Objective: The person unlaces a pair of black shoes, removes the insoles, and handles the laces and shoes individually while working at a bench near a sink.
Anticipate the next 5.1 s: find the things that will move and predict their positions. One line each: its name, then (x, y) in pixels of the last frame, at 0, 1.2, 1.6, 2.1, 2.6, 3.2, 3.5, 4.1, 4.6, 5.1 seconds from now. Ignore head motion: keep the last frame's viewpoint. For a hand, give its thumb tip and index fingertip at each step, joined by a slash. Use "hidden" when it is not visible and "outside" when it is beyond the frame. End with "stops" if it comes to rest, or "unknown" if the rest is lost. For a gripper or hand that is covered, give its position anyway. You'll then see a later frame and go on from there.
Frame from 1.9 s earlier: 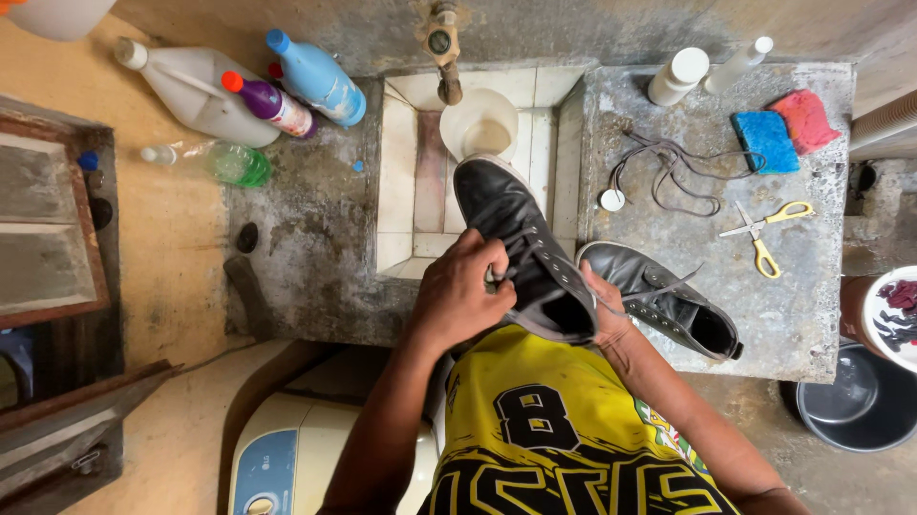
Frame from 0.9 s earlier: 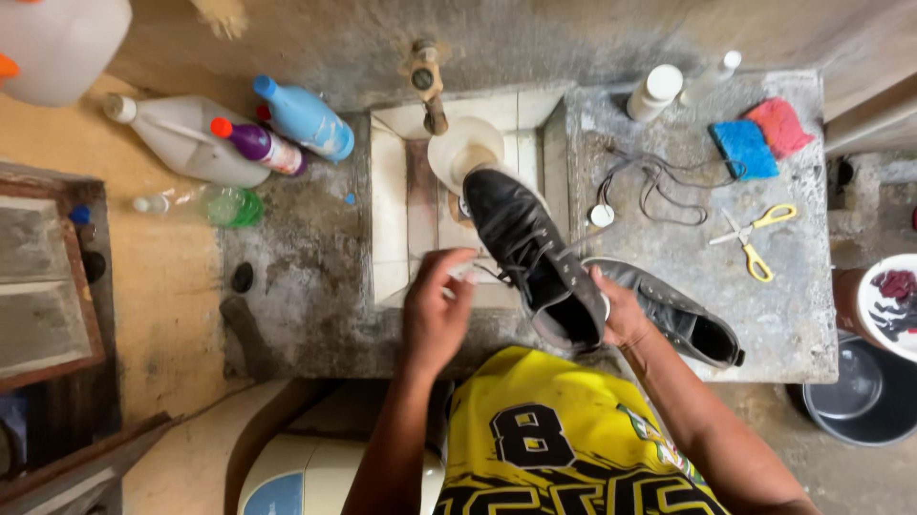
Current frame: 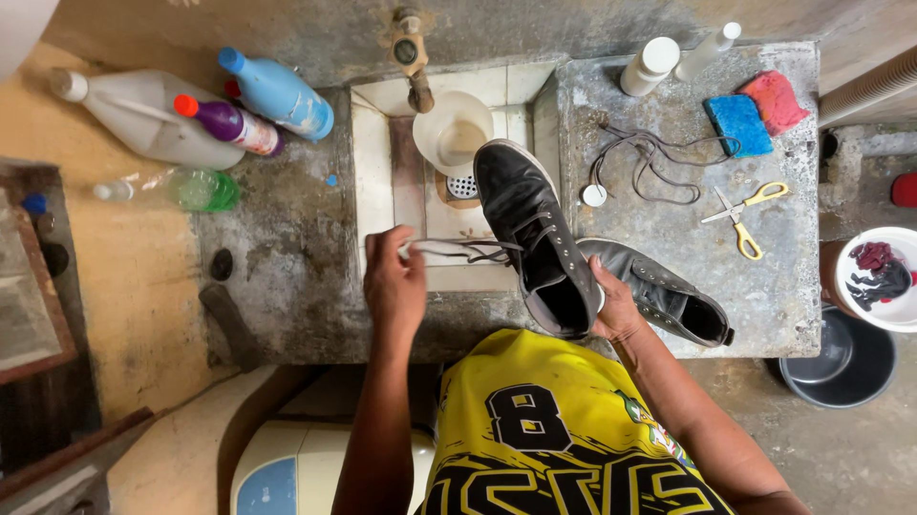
black high-top shoe: (536, 236) (521, 218) (504, 210) (510, 212) (500, 211) (502, 225) (500, 224) (510, 225) (499, 239) (478, 281)
dark grey shoelace: (473, 250) (474, 266) (490, 248) (497, 236) (484, 230) (495, 233) (486, 230) (500, 236) (495, 248) (481, 283)
left hand: (415, 253)/(410, 236) (405, 285)/(421, 317) (557, 341)/(569, 324) (498, 276)/(478, 244) (478, 272)/(477, 243) (501, 271)/(488, 258) (479, 275)/(473, 245) (497, 301)/(488, 293) (487, 250)/(469, 244) (447, 279)/(432, 283)
right hand: (595, 257)/(558, 262) (561, 235)/(555, 211) (564, 229)/(534, 241) (568, 240)/(540, 228) (560, 239)/(531, 228) (565, 242)/(535, 234) (561, 244)/(539, 240) (574, 237)/(537, 239) (557, 255)/(523, 241) (541, 277)/(503, 283)

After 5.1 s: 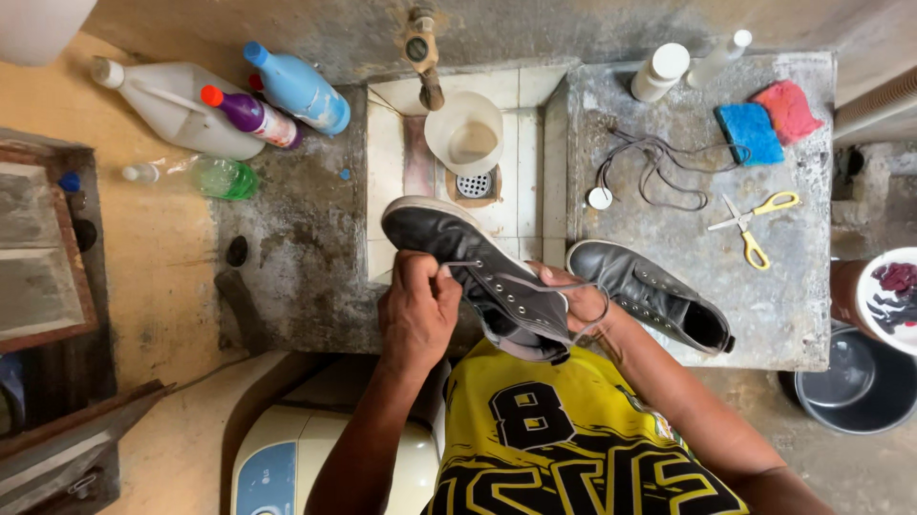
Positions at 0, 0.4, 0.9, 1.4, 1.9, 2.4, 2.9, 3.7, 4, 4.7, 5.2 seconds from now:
black high-top shoe: (480, 276) (488, 257) (497, 246) (482, 274) (495, 255) (501, 246) (481, 254) (483, 253) (491, 241) (500, 244) (498, 266)
dark grey shoelace: (480, 275) (471, 253) (484, 245) (477, 295) (458, 264) (508, 283) (488, 295) (473, 302) (473, 297) (497, 263) (476, 262)
left hand: (447, 269)/(432, 272) (467, 261)/(442, 254) (460, 273)/(456, 256) (448, 278)/(445, 288) (424, 285)/(444, 282) (538, 394)/(568, 354) (459, 295)/(445, 264) (445, 293)/(444, 289) (555, 433)/(552, 403) (479, 256)/(467, 233) (442, 258)/(430, 251)
right hand: (542, 273)/(505, 279) (546, 259)/(517, 260) (549, 265)/(525, 257) (526, 268)/(516, 258) (536, 261)/(529, 249) (550, 254)/(527, 254) (543, 259)/(510, 260) (536, 261)/(515, 257) (532, 258)/(517, 258) (557, 259)/(527, 255) (558, 264)/(528, 259)

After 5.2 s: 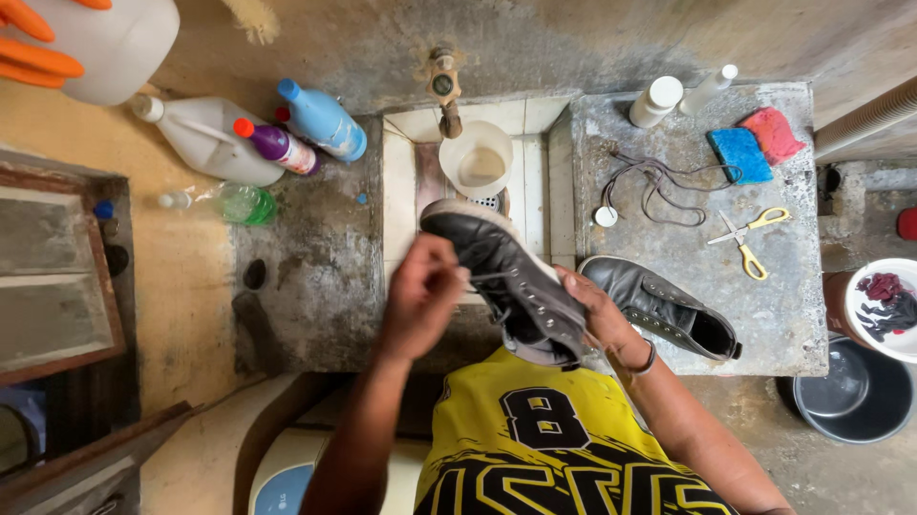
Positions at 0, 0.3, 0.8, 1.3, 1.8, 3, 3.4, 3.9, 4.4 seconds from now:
black high-top shoe: (509, 283) (522, 282) (517, 282) (528, 289) (528, 287) (535, 254) (529, 254) (525, 245) (521, 247)
dark grey shoelace: (494, 278) (387, 262) (507, 278) (408, 251) (495, 277) (458, 263) (468, 259) (465, 261) (461, 257)
left hand: (462, 275)/(450, 269) (216, 242)/(202, 231) (458, 267)/(458, 240) (301, 236)/(291, 228) (465, 272)/(464, 239) (509, 277)/(493, 267) (474, 261)/(468, 267) (478, 272)/(472, 267) (477, 269)/(476, 274)
right hand: (567, 278)/(537, 275) (576, 276)/(548, 284) (568, 276)/(546, 277) (575, 287)/(559, 284) (574, 283)/(556, 286) (593, 269)/(557, 278) (591, 269)/(556, 272) (585, 264)/(556, 262) (576, 260)/(552, 255)

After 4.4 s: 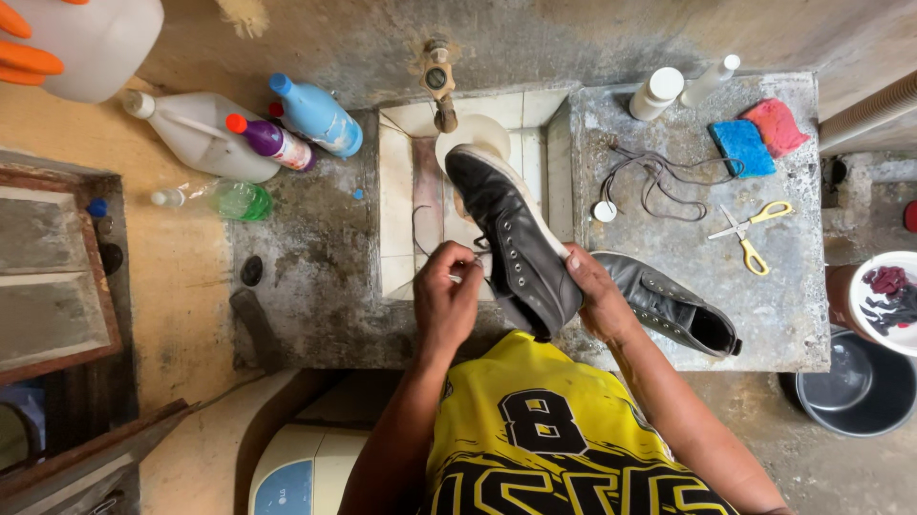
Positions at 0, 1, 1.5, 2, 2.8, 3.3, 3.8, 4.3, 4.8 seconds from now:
black high-top shoe: (519, 243) (521, 234) (581, 215) (548, 230) (501, 314) (527, 333) (497, 314) (491, 299) (363, 291)
black high-top shoe: (668, 305) (668, 305) (668, 305) (668, 305) (668, 305) (668, 305) (668, 305) (668, 305) (682, 280)
dark grey shoelace: (458, 252) (483, 252) (430, 244) (397, 265) (398, 235) (555, 281) (846, 143) (696, 174) (696, 174)
left hand: (475, 264)/(474, 269) (483, 249)/(471, 239) (326, 277)/(327, 281) (321, 311)/(316, 311) (377, 306)/(376, 292) (494, 273)/(500, 256) (519, 337)/(508, 282) (467, 288)/(475, 268) (345, 294)/(357, 274)
right hand: (577, 256)/(552, 250) (588, 250)/(553, 252) (637, 250)/(592, 252) (611, 254)/(572, 260) (543, 307)/(560, 281) (635, 278)/(623, 278) outside (672, 305)/(675, 260) (662, 306)/(662, 295)

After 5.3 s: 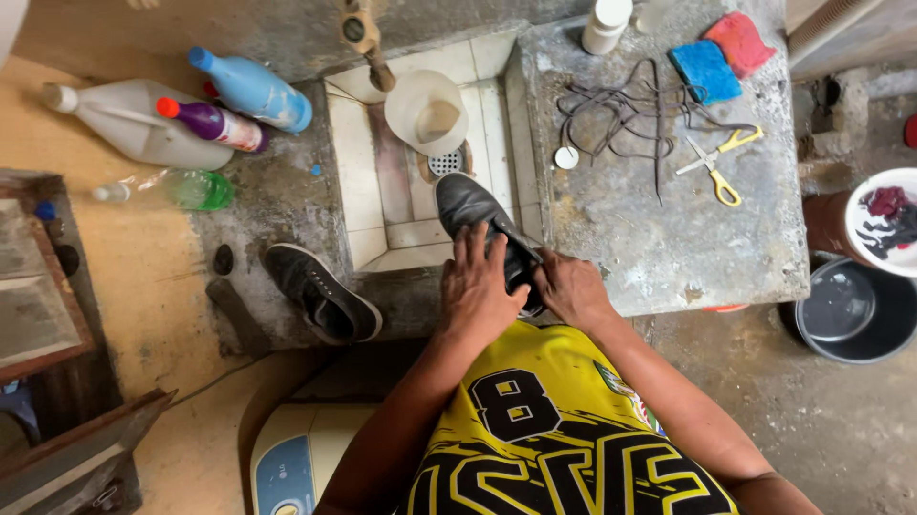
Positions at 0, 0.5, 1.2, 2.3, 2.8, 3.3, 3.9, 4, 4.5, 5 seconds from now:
black high-top shoe: (490, 240) (466, 226) (448, 217) (448, 200) (462, 215) (494, 205) (505, 175) (498, 174) (489, 156) (509, 226)
dark grey insole: hidden (486, 246) (460, 240) hidden hidden (456, 276) (400, 268) (397, 263) (379, 249) (357, 286)
left hand: (521, 285)/(495, 234) (440, 230)/(433, 219) (429, 228)/(423, 219) (457, 253)/(458, 235) (458, 249)/(465, 231) (471, 268)/(454, 268) (400, 304)/(394, 308) (397, 300)/(396, 293) (384, 286)/(387, 279) (402, 301)/(392, 304)
right hand: (535, 265)/(541, 258) (511, 257)/(510, 237) (522, 208)/(485, 231) (485, 253)/(490, 195) (493, 252)/(497, 203) (535, 225)/(531, 210) (538, 224)/(541, 179) (531, 229)/(536, 179) (511, 252)/(553, 173) (555, 261)/(552, 222)

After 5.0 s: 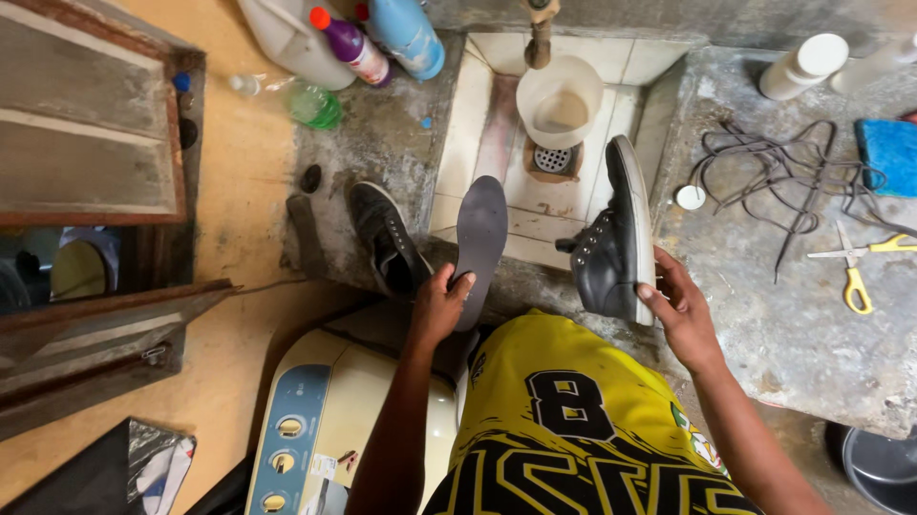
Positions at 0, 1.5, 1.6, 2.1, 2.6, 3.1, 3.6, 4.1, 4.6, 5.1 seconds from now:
black high-top shoe: (387, 240) (387, 240) (387, 240) (456, 253) (491, 258) (495, 281) (498, 243) (511, 246) (585, 204) (585, 221)
black high-top shoe: (615, 239) (657, 286) stops
dark grey insole: (477, 248) (368, 181) (368, 184) (406, 159) stops
dark grey insole: hidden hidden hidden hidden hidden hidden hidden hidden (371, 234) (385, 164)
left hand: (471, 274)/(457, 272) (380, 263)/(371, 242) (373, 261)/(368, 249) (428, 267)/(423, 255) (449, 236)/(434, 216) (507, 303)/(495, 276) (503, 264)/(495, 237) (482, 277)/(468, 279) (361, 241)/(358, 251) (565, 275)/(538, 270)
right hand: (641, 289)/(649, 249) (728, 275)/(721, 262) (687, 267)/(678, 256) (529, 242)/(499, 257) (538, 258)/(493, 278) (522, 290)/(523, 261) (517, 255)/(523, 217) (539, 248)/(540, 225) (633, 224)/(585, 227) (608, 253)/(589, 237)

